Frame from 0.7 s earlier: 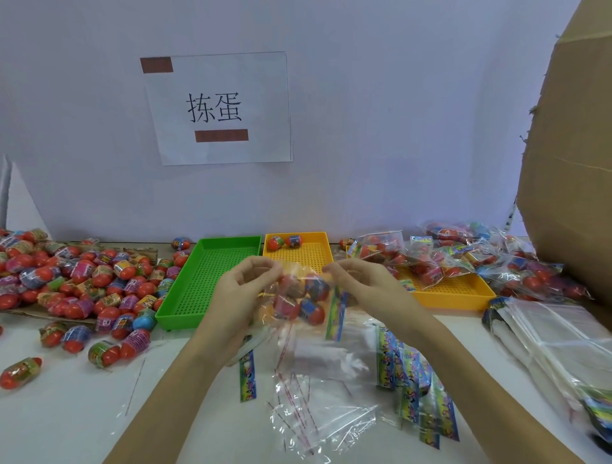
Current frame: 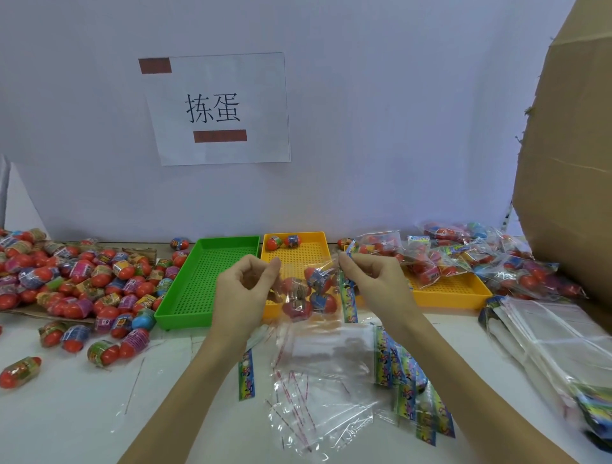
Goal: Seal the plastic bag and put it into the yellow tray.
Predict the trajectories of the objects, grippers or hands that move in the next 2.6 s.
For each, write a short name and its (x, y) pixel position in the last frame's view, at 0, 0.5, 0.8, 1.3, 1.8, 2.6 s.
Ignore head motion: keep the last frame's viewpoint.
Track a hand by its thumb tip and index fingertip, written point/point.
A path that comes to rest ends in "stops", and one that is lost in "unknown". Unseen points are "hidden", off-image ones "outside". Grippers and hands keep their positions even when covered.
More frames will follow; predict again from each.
clear plastic bag of toy eggs: (311, 292) (306, 258) (310, 257) (315, 254) (325, 276) (440, 238)
left hand: (277, 262)/(276, 277) (279, 255)/(286, 249) (303, 293)/(287, 252) (291, 280)/(297, 253) (303, 280)/(307, 283) (300, 277)/(304, 290)
right hand: (341, 252)/(344, 278) (336, 263)/(329, 271) (347, 258)/(336, 269) (345, 245)/(321, 283) (329, 284)/(317, 277) (438, 240)/(426, 248)

